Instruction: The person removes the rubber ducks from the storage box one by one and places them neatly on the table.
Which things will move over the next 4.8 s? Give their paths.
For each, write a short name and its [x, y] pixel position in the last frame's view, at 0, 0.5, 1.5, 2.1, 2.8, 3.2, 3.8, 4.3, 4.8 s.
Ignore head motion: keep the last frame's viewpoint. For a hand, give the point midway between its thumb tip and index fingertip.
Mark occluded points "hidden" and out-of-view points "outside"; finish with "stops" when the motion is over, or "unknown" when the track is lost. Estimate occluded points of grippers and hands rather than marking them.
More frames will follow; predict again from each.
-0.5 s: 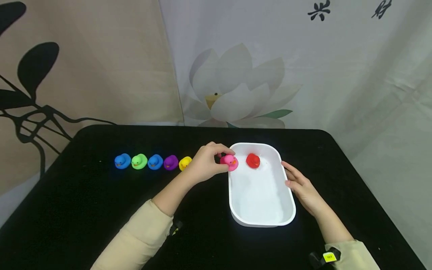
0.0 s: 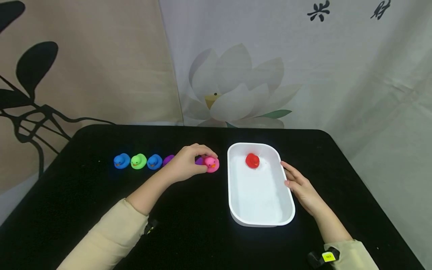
pink rubber duck: [211, 164] [190, 159] [143, 152] [122, 152] [106, 153] [104, 155] [103, 160] stops
left hand: [208, 163] [186, 159] [140, 151] [119, 149] [104, 150] [102, 152] [99, 156] [100, 157] [99, 154]

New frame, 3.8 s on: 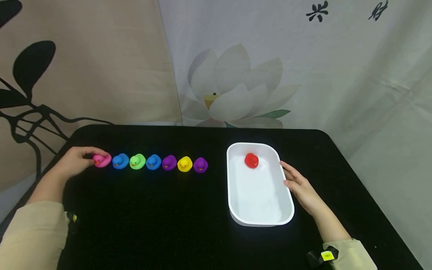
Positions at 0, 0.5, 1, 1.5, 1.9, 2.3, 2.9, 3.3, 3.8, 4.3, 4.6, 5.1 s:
left hand: [97, 157] [98, 158] [97, 154] [98, 145] [110, 142] [134, 143] [176, 154] [207, 161] [238, 163] [249, 157] [250, 154] [252, 154]

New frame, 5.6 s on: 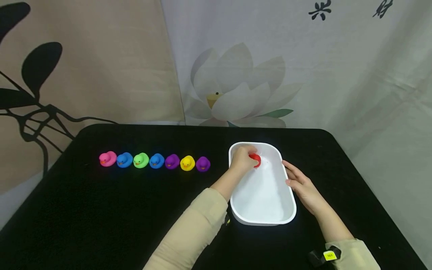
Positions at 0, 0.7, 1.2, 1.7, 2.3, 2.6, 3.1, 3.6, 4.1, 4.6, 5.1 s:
red rubber duck: [254, 160] [255, 160] [259, 158] [258, 156] [243, 163] [229, 164] [205, 168] [180, 172] [153, 166] [133, 164] [115, 159]
left hand: [253, 155] [254, 157] [256, 154] [255, 153] [240, 162] [226, 164] [202, 166] [177, 171] [149, 166] [128, 162] [109, 156]

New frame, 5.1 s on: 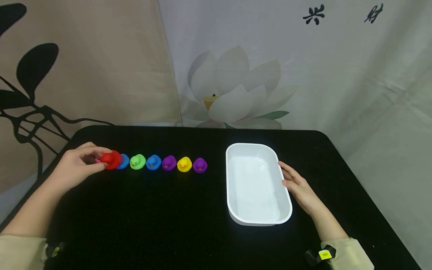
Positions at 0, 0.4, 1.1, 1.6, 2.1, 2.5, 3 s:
red rubber duck: [111, 160] [98, 156] [86, 154] [85, 157] [86, 159] stops
left hand: [105, 157] [93, 153] [80, 150] stops

